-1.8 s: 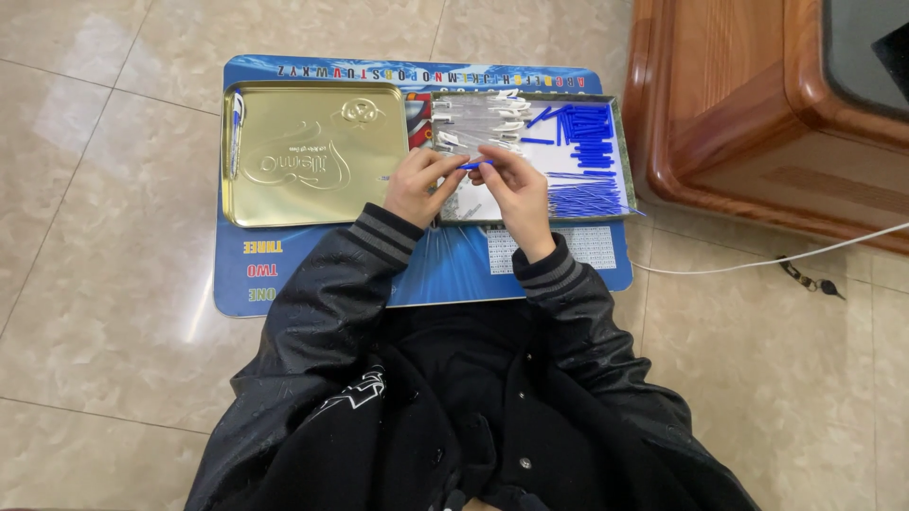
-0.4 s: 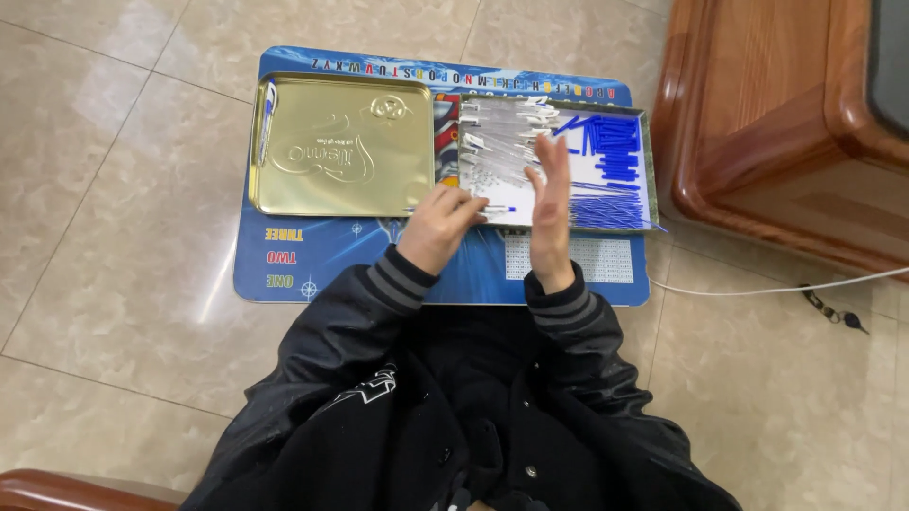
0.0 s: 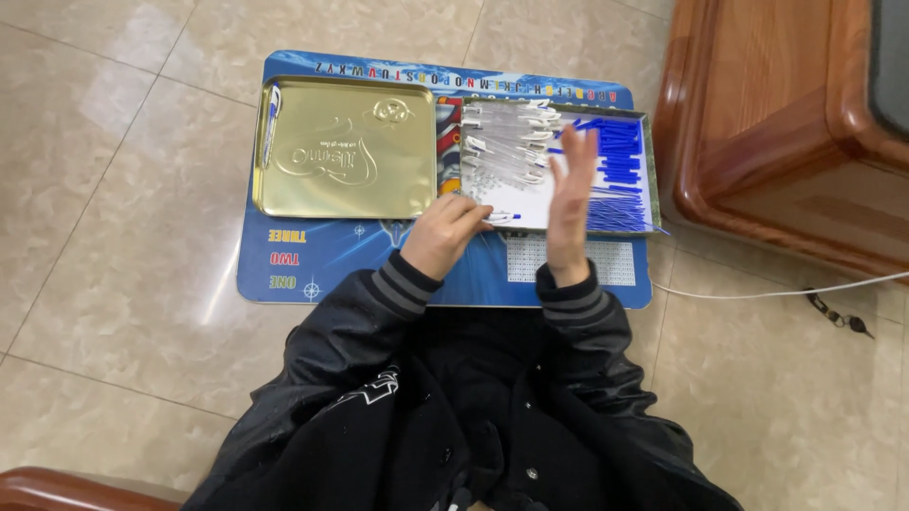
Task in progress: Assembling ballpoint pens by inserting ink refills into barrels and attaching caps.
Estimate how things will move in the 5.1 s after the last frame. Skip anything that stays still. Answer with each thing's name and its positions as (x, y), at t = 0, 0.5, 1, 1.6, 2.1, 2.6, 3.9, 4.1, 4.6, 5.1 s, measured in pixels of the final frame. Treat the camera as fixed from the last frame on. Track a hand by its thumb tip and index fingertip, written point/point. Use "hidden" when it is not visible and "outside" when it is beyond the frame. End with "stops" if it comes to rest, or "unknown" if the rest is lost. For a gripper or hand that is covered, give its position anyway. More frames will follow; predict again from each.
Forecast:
clear pen with white clip and blue cap: (489, 216) (416, 199) (262, 102) (271, 96) (270, 128) stops
clear pen barrel with white clip: hidden hidden hidden hidden hidden (496, 122) (437, 157) (440, 158) (445, 163) (440, 169)
left hand: (491, 221)/(491, 208) (429, 175)/(424, 165) (279, 112)/(275, 117) (269, 109)/(272, 112) (459, 172)/(458, 168) (460, 178)/(459, 172) (443, 160)/(443, 155) (442, 162)/(444, 152) (452, 167)/(443, 132) (447, 166)/(448, 137)
right hand: (579, 204)/(585, 134) (576, 209)/(590, 137) (560, 185)/(576, 139) (585, 164)/(593, 130) (549, 145)/(550, 144) (501, 127)/(501, 117) (598, 200)/(598, 199) (600, 211)/(597, 208) (610, 212)/(607, 210) (523, 194)/(520, 190)

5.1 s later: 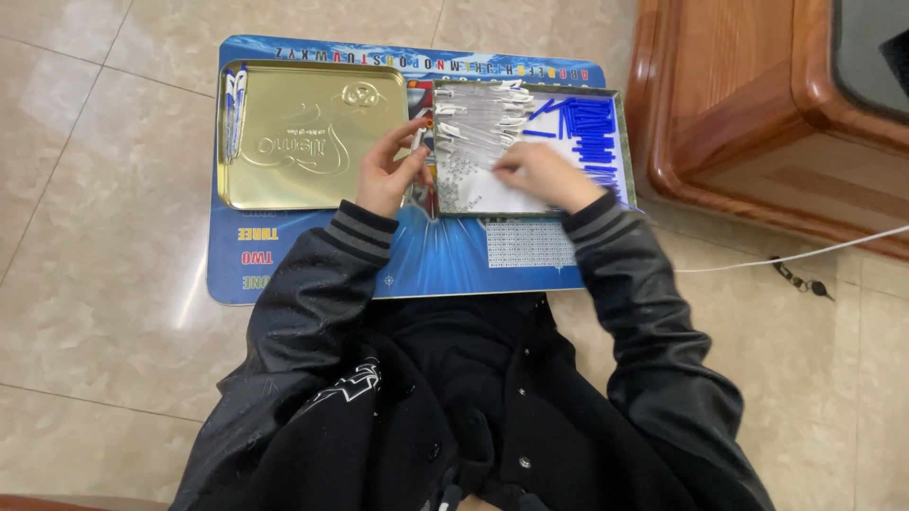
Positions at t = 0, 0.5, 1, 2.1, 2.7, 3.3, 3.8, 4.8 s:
clear pen barrel with white clip: (415, 153) (415, 160) (417, 161) (435, 178) (435, 181) (430, 176) (427, 175) (424, 165)
small metal pen spring: hidden hidden (475, 197) (467, 171) (457, 171) hidden hidden hidden
left hand: (421, 150)/(421, 119) (423, 154)/(427, 129) (422, 154)/(427, 130) (459, 177)/(461, 169) (459, 176)/(460, 168) (452, 171)/(453, 159) (441, 165)/(447, 151) (432, 161)/(443, 144)
right hand: (501, 176)/(497, 172) (478, 199)/(476, 193) (482, 204)/(479, 199) (471, 175)/(468, 164) (460, 174)/(461, 169) (512, 147)/(513, 147) (597, 142)/(604, 138) (584, 179)/(586, 175)

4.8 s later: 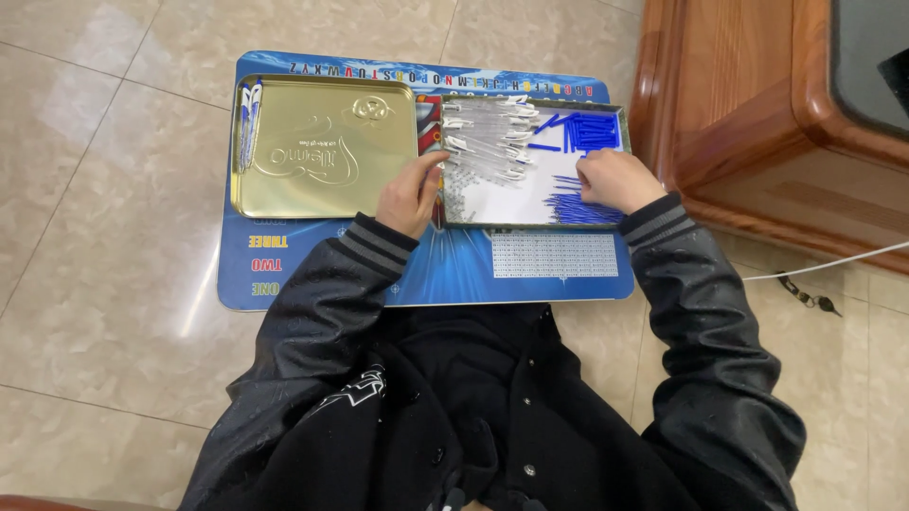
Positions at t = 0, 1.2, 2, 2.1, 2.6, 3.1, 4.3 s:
clear pen barrel with white clip: (430, 173) (438, 191) (431, 183) (432, 180) (430, 179) (431, 184) (452, 206)
thin blue ink refill: (575, 179) (508, 148) hidden hidden hidden hidden hidden
blue plastic pen cap: (544, 146) (544, 146) (544, 146) (544, 146) (544, 146) (551, 137) (487, 194)
left hand: (438, 170)/(449, 153) (465, 187)/(465, 179) (454, 178)/(455, 167) (454, 177)/(455, 167) (451, 174)/(455, 161) (453, 177)/(457, 165) (476, 201)/(483, 187)
right hand: (587, 189)/(590, 185) (494, 157)/(504, 137) (538, 153)/(534, 145) (538, 159)/(534, 149) (546, 149)/(546, 143) (552, 146)/(545, 130) (495, 193)/(491, 184)

